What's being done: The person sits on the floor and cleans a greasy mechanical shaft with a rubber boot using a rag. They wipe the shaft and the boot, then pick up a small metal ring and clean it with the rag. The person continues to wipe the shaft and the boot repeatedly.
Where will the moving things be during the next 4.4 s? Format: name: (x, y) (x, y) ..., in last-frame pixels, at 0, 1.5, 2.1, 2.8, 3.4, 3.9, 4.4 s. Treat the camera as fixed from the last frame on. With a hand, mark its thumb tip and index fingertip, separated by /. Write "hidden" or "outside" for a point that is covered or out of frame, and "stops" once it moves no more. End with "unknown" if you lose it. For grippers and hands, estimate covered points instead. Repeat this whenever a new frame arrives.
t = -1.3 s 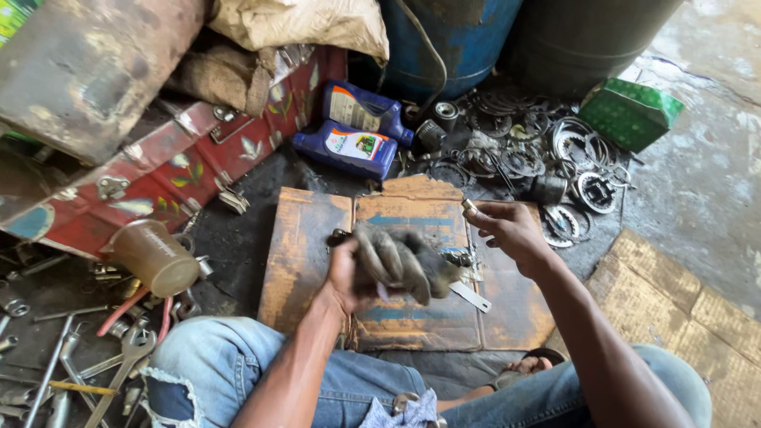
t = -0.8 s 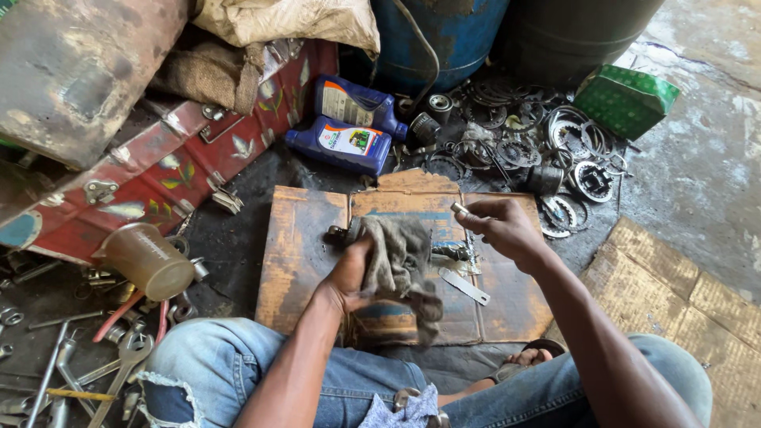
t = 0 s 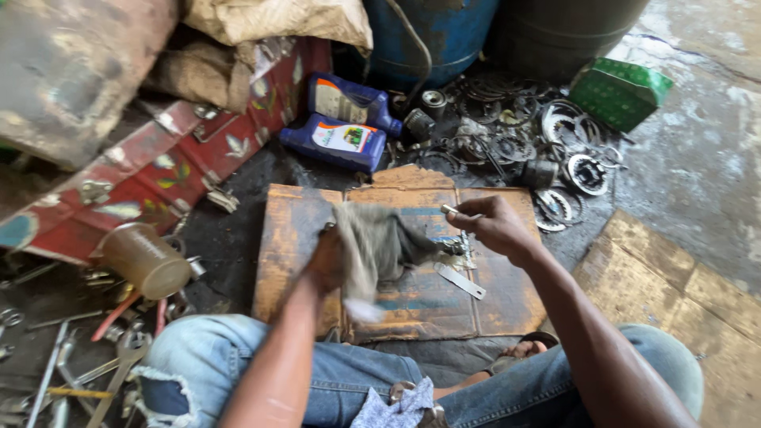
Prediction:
greasy grey rag: (376, 247) (404, 272) (403, 272) (399, 274) (401, 270) (406, 266) (392, 270)
small metal pin: (449, 212) (396, 253) hidden hidden hidden hidden hidden
left hand: (359, 224)/(381, 230) (379, 238)/(407, 240) (392, 241)/(400, 243) (390, 243)/(390, 249) (376, 238)/(392, 245) (379, 240)/(385, 235) (383, 245)/(392, 247)
right hand: (449, 218)/(451, 217) (409, 232)/(413, 222) (413, 269)/(402, 257) (416, 267)/(428, 270) (417, 267)/(409, 249) (420, 247)/(413, 235) (396, 270)/(394, 248)

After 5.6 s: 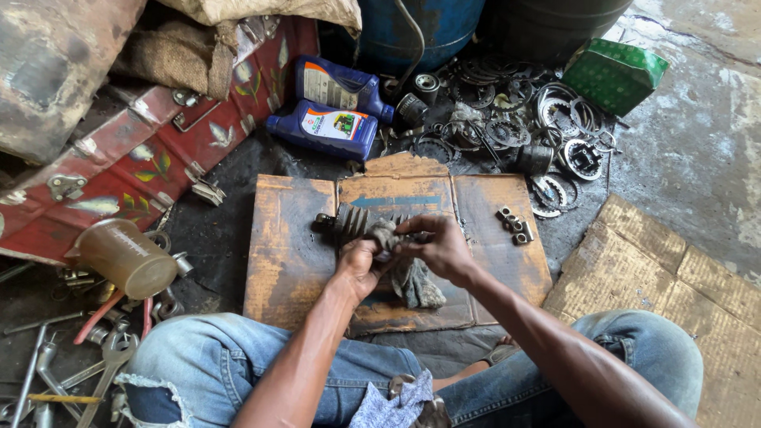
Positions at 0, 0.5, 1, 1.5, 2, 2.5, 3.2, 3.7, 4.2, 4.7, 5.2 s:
greasy grey rag: (403, 264) (406, 262) (407, 263) (406, 264) (405, 258) (399, 248) (401, 255) (400, 255) (401, 252) (396, 251) (395, 250)
small metal pin: hidden hidden hidden hidden hidden hidden hidden hidden hidden (436, 228) (405, 231)
right hand: (402, 250)/(401, 233) (412, 240)/(418, 234) (404, 246)/(405, 231) (405, 244)/(401, 236) (410, 237)/(405, 235) (427, 217)/(420, 216) (405, 236)/(403, 221) (412, 228)/(405, 227) (416, 232)/(409, 230) (414, 246)/(425, 228) (416, 226)/(410, 226)

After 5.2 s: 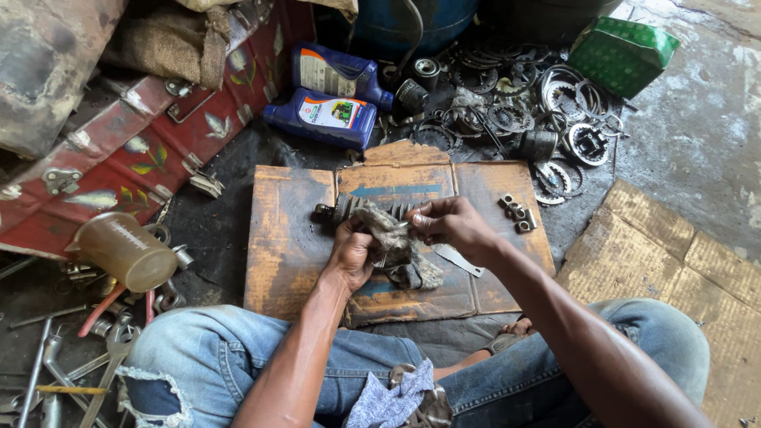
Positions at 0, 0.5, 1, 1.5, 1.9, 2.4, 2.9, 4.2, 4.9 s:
greasy grey rag: (392, 244) (387, 244) (386, 244) (384, 244) (373, 240) (390, 252) (403, 268) (367, 314) (374, 307)
small metal pin: (402, 225) (526, 189) (524, 201) (522, 213) stops
left hand: (381, 238)/(381, 221) (362, 218)/(376, 211) (357, 216)/(369, 214) (352, 214)/(367, 212) (338, 216)/(358, 209) (395, 247)/(404, 256) (398, 259)/(401, 256) (388, 313)/(384, 283) (334, 211)/(345, 196)
right hand: (413, 220)/(408, 219) (531, 191)/(539, 198) (531, 219)/(534, 218) (536, 209)/(539, 212) (436, 270)/(422, 242) (404, 241)/(393, 221) (418, 253)/(403, 246) (448, 270)/(442, 238) (409, 233)/(418, 211)

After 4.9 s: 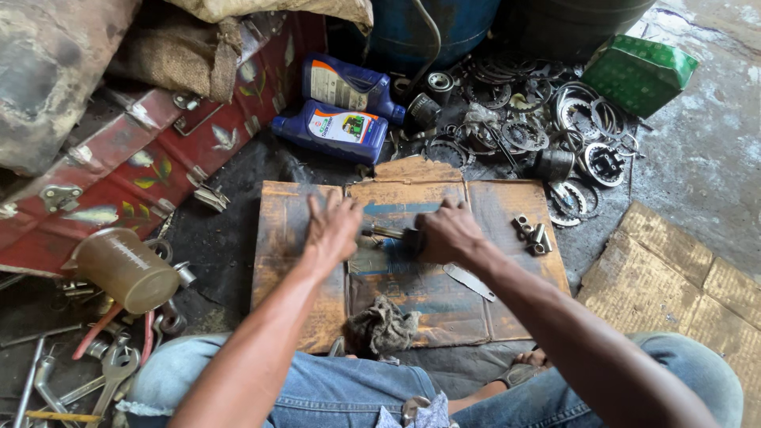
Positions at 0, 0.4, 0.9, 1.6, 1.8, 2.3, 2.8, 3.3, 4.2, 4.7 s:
greasy grey rag: (382, 327) (382, 327) (382, 327) (378, 222) (384, 226) (386, 231) (373, 222) (350, 232) (335, 212) (334, 218)
metal axle shaft with ribbed boot: (383, 232) (374, 221) (366, 229) (371, 228) (370, 227) (369, 228) (344, 224) (311, 228) (303, 213) (309, 217)
black ribbed rubber boot: (424, 239) (459, 234) (450, 244) (446, 243) (446, 243) (451, 237) (444, 231) (416, 244) (414, 228) (417, 237)
left hand: (340, 228)/(351, 212) (306, 226)/(319, 194) (395, 313)/(392, 270) (375, 258)/(360, 218) (358, 249)/(371, 222) (355, 234)/(362, 237) (350, 229)/(345, 229) (332, 236)/(323, 238) (347, 217)/(316, 219) (352, 220)/(319, 219)
right hand: (416, 252)/(426, 229) (458, 254)/(454, 225) (444, 259)/(443, 228) (442, 260)/(441, 227) (443, 261)/(440, 228) (448, 256)/(439, 223) (439, 255)/(432, 209) (417, 262)/(414, 241) (402, 235)/(410, 219) (406, 255)/(416, 239)

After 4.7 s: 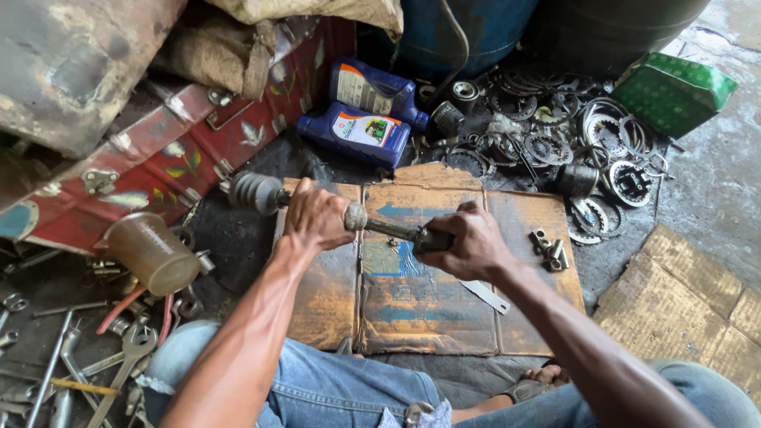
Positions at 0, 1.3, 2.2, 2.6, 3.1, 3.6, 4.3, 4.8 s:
greasy grey rag: (353, 216) (285, 174) (379, 215) (368, 229) (425, 313) stops
metal axle shaft with ribbed boot: (331, 213) (258, 183) (368, 231) stops
black ribbed rubber boot: (434, 239) (500, 213) (490, 227) (481, 227) (467, 244) (439, 243) (427, 247) (424, 247)
left hand: (371, 220)/(339, 216) (285, 189)/(267, 192) (359, 223)/(372, 214) (390, 211)/(368, 191) (438, 276)/(414, 232) (436, 265)/(422, 230) (427, 263)/(425, 233) (434, 258)/(426, 240)
right hand: (421, 257)/(433, 242) (484, 218)/(487, 211) (471, 227)/(480, 221) (462, 224)/(470, 221) (452, 234)/(458, 215) (425, 236)/(452, 203) (438, 243)/(435, 221) (438, 231)/(430, 219)

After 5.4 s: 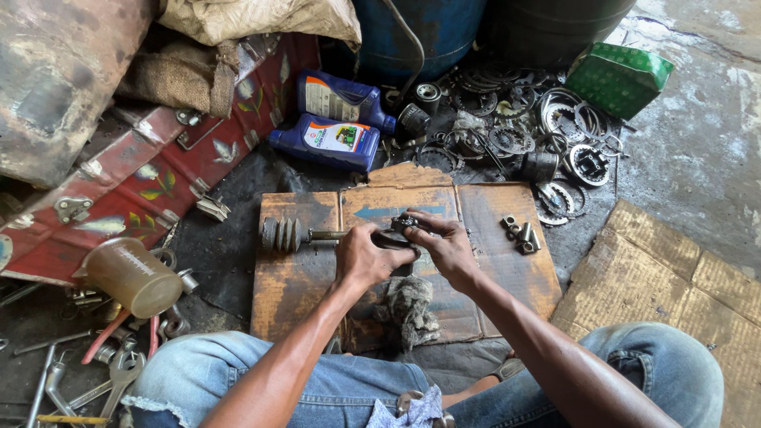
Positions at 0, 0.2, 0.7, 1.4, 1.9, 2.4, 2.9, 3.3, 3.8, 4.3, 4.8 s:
black ribbed rubber boot: (396, 241) (395, 240) (394, 238) (396, 237) (396, 242) (395, 244) (389, 239) (378, 226) (374, 219) stops
left hand: (408, 255)/(391, 246) (409, 254)/(386, 246) (406, 256)/(381, 234) (410, 259)/(386, 239) (398, 269)/(384, 231) (394, 270)/(386, 233) (391, 262)/(382, 230) (387, 247)/(370, 221) (387, 239)/(367, 215) (387, 240)/(368, 222) (389, 241)/(376, 213)
right hand: (410, 232)/(407, 213) (411, 232)/(405, 216) (427, 214)/(411, 218) (434, 209)/(412, 220) (439, 201)/(410, 218) (411, 224)/(407, 228) (417, 232)/(408, 241) (459, 204)/(446, 204) (483, 219)/(459, 192) (463, 215)/(463, 198) (478, 224)/(460, 220)

